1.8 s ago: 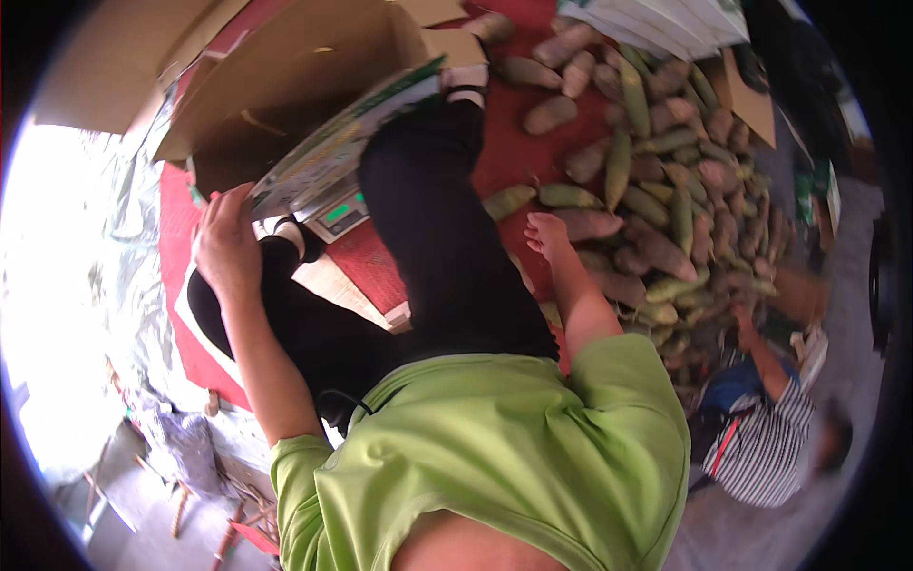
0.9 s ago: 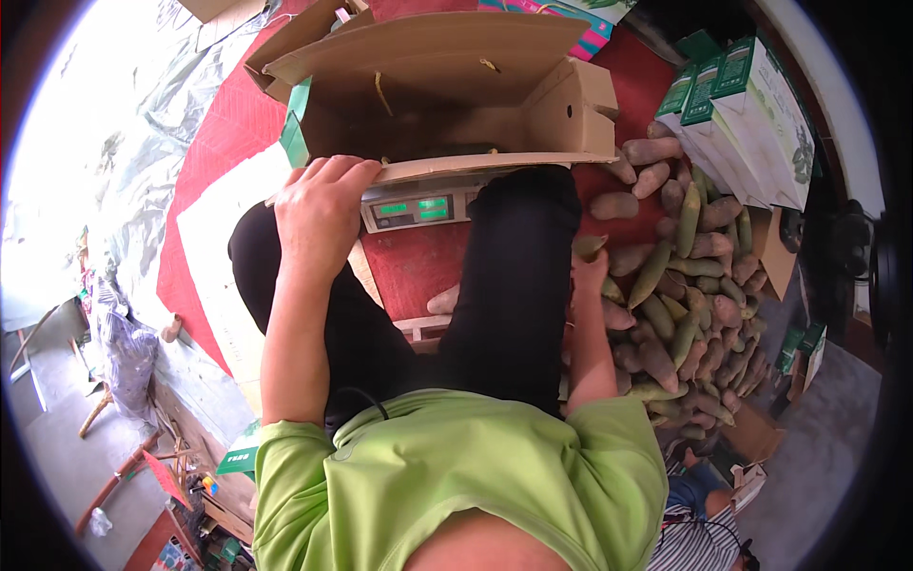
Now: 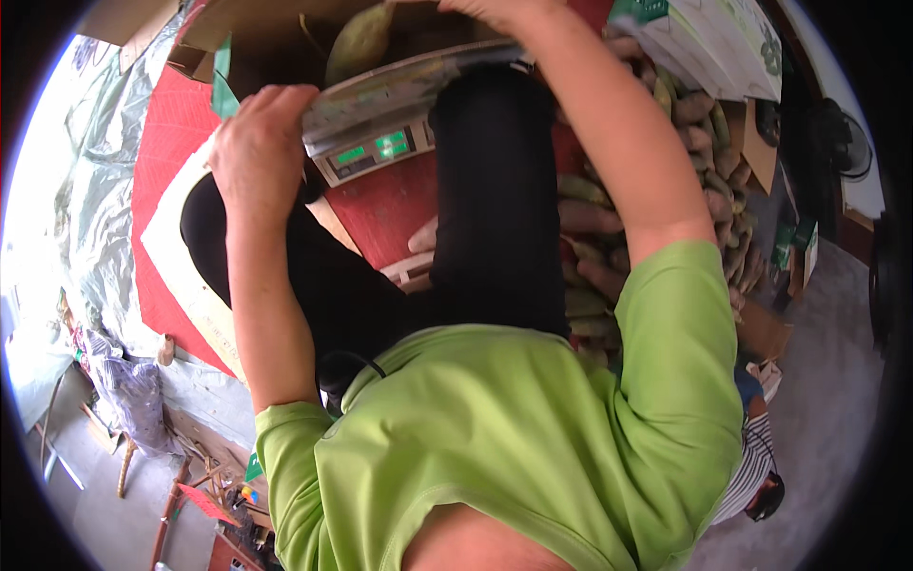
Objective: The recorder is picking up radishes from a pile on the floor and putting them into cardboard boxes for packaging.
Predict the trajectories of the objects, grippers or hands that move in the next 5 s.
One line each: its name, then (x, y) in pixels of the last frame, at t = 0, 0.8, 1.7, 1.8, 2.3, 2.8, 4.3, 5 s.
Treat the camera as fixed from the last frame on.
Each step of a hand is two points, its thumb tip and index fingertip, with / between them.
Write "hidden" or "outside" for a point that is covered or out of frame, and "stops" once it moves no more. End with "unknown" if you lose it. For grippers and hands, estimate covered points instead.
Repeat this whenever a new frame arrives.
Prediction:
green and white cardboard box: (357, 64) (402, 26) (358, 32) (338, 34) (338, 32) (369, 23) (408, 20) (411, 20)
long reddish radish: hidden hidden hidden hidden (639, 67) (430, 21) hidden hidden
green radish: hidden hidden hidden hidden hidden hidden (576, 279) (647, 207)
left hand: (294, 108)/(311, 91) (284, 88)/(293, 72) (305, 102)/(321, 81) (313, 104)/(328, 85) (333, 100)/(343, 89) (304, 108)/(323, 89) (277, 85)/(279, 64) (304, 102)/(317, 79)
right hand: outside (504, 254)/(503, 249) (596, 251)/(596, 227) (594, 254)/(595, 222) (664, 106)/(679, 83) outside (594, 255)/(611, 269) (644, 208)/(668, 197)

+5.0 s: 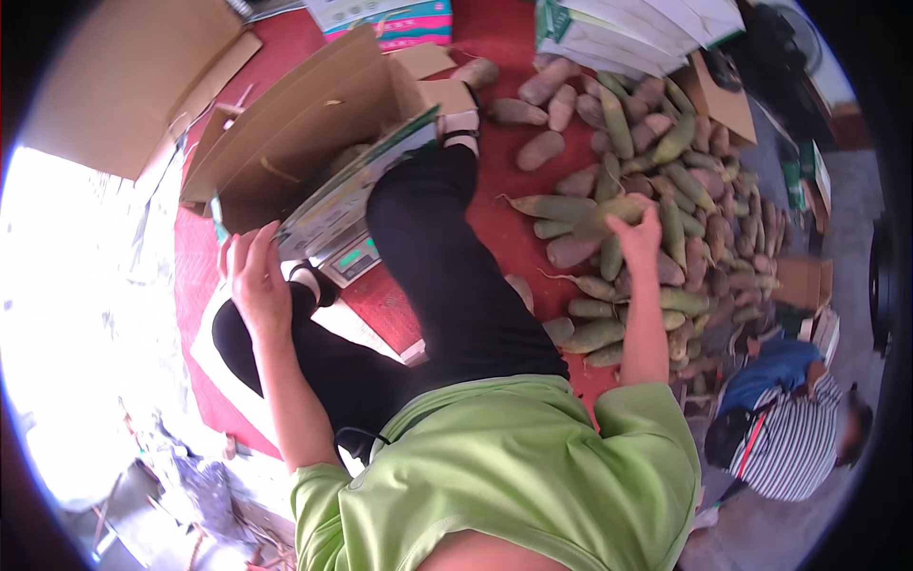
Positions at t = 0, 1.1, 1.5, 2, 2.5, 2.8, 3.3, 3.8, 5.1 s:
green and white cardboard box: (321, 157) (313, 215) (300, 209) (287, 177) (283, 170) (277, 175) (290, 171) (315, 174) (263, 197)
green radish: (611, 216) hidden hidden (285, 194) (285, 194) (285, 194) (285, 194) hidden hidden
plump reddish radish: (519, 293) (519, 293) (519, 293) (467, 317) (471, 301) (588, 243) (460, 24) (361, 134) (361, 134)
right hand: (609, 218)/(629, 196) (540, 184)/(542, 171) (473, 272)/(464, 251) (494, 272)/(485, 246) (506, 250)/(504, 223) (531, 229)/(538, 192) (457, 69)/(452, 11) (510, 158)/(513, 142) (595, 208)/(595, 209)

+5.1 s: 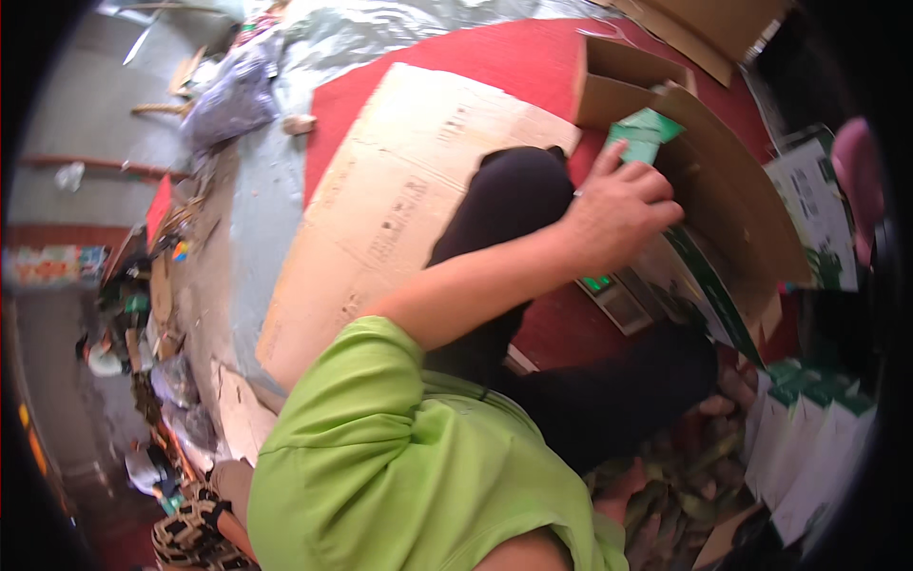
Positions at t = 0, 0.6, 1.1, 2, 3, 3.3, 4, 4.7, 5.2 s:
green and white cardboard box: (699, 228) (701, 232) (704, 231) (706, 281) (711, 250) (721, 249) (717, 240) (706, 272) (705, 270)
green radish with a root tail: hidden (752, 454) (707, 227) hidden hidden (678, 240) (678, 240) hidden hidden
large pale green radish: hidden hidden hidden hidden hidden hidden (779, 437) (719, 268) (719, 268)
left hand: (656, 223)/(671, 216) (646, 234)/(656, 226) (648, 229)/(657, 220) (651, 211)/(673, 206) (637, 210)/(664, 203) (640, 235)/(666, 225) (648, 232)/(668, 225) (657, 220)/(680, 212) (653, 211)/(676, 208)
right hand: (636, 453)/(634, 451) (750, 452)/(763, 456) (783, 316)/(798, 305) (553, 415)/(551, 416) (627, 406)/(634, 400) (617, 420)/(629, 406) (771, 456)/(790, 463) (687, 414)/(694, 413) (556, 428)/(561, 426)

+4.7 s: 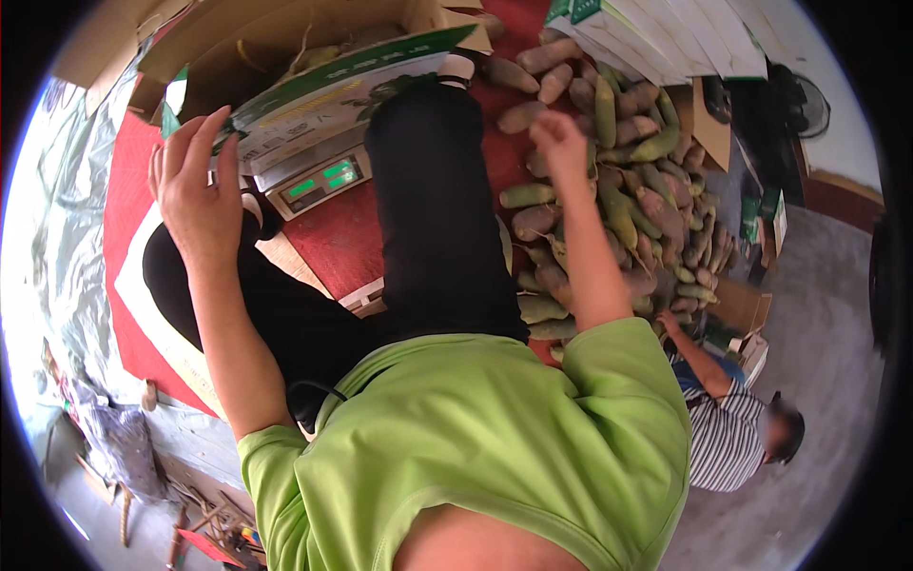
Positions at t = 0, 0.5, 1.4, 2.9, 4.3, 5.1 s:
green and white cardboard box: (314, 79) (342, 75) (301, 95) (311, 43) (182, 509) (192, 509)
left hand: (227, 138)/(224, 109) (215, 142)/(216, 115) (226, 141)/(223, 117) (263, 104)/(267, 104) (237, 481)/(241, 480) (239, 477)/(252, 482)
right hand: (530, 128)/(535, 119) (490, 263)/(491, 256) (518, 226)/(517, 222) outside (189, 389)/(191, 382) (210, 395)/(202, 379)

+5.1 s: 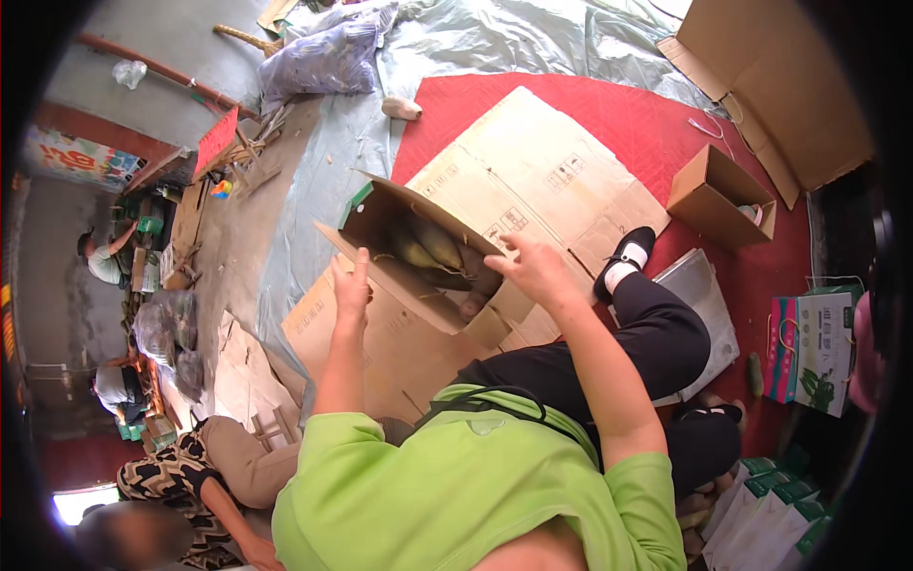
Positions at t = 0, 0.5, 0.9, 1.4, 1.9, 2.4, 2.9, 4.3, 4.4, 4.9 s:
green and white cardboard box: (421, 254) (405, 259) (360, 299) (354, 323) (400, 306) (400, 306) hidden hidden hidden hidden
left hand: (366, 251)/(345, 256) (367, 272)/(362, 255) (319, 299)/(317, 282) (298, 294)/(267, 277) (436, 303)/(435, 287) (503, 309)/(505, 299) (583, 221)/(585, 218) (695, 407)/(707, 407) (694, 406)/(706, 406) (693, 386)/(702, 384)
right hand: (496, 255)/(504, 240) (487, 255)/(497, 257) (432, 308)/(443, 308) (456, 302)/(461, 299) (657, 269)/(655, 255) (761, 387)/(766, 374) (764, 501)/(766, 497) unknown

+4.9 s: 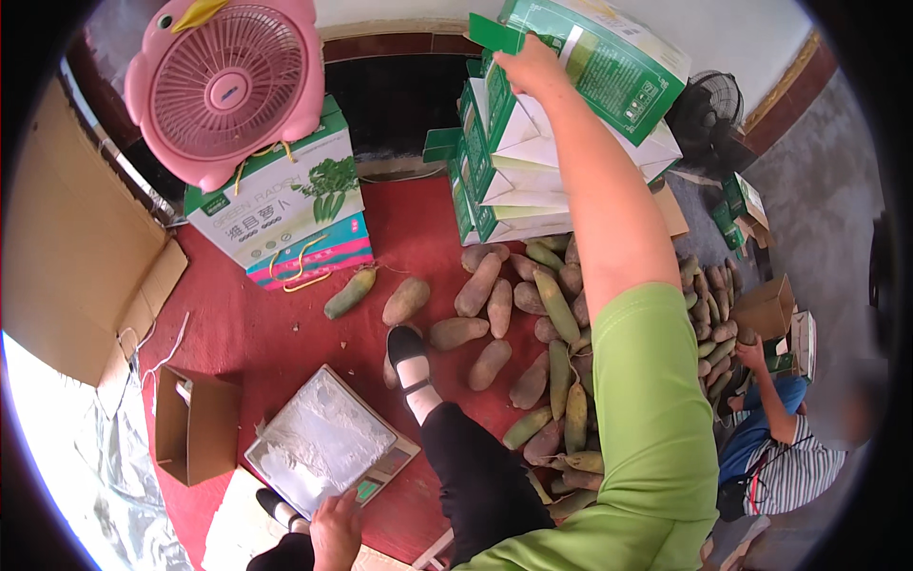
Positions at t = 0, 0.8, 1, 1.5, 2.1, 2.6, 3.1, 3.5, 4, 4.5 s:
green and white cardboard box: (599, 69) (715, 74) (774, 122) outside (312, 520) (305, 501) (293, 484) (294, 475) (294, 484) (299, 502)
long green radish: hidden hidden hidden hidden hidden hidden hidden (546, 495) (511, 483) (514, 468)
left hand: (360, 515)/(355, 496) (360, 525)/(358, 509) (351, 525)/(352, 508) (265, 567)/outside (274, 566)/(271, 558) (283, 563)/(275, 546) (273, 558)/(266, 549) (271, 556)/(264, 547) (273, 557)/(267, 547) (288, 570)/(286, 557)
right hand: (496, 58)/(524, 42) (685, 50)/(677, 51) unknown

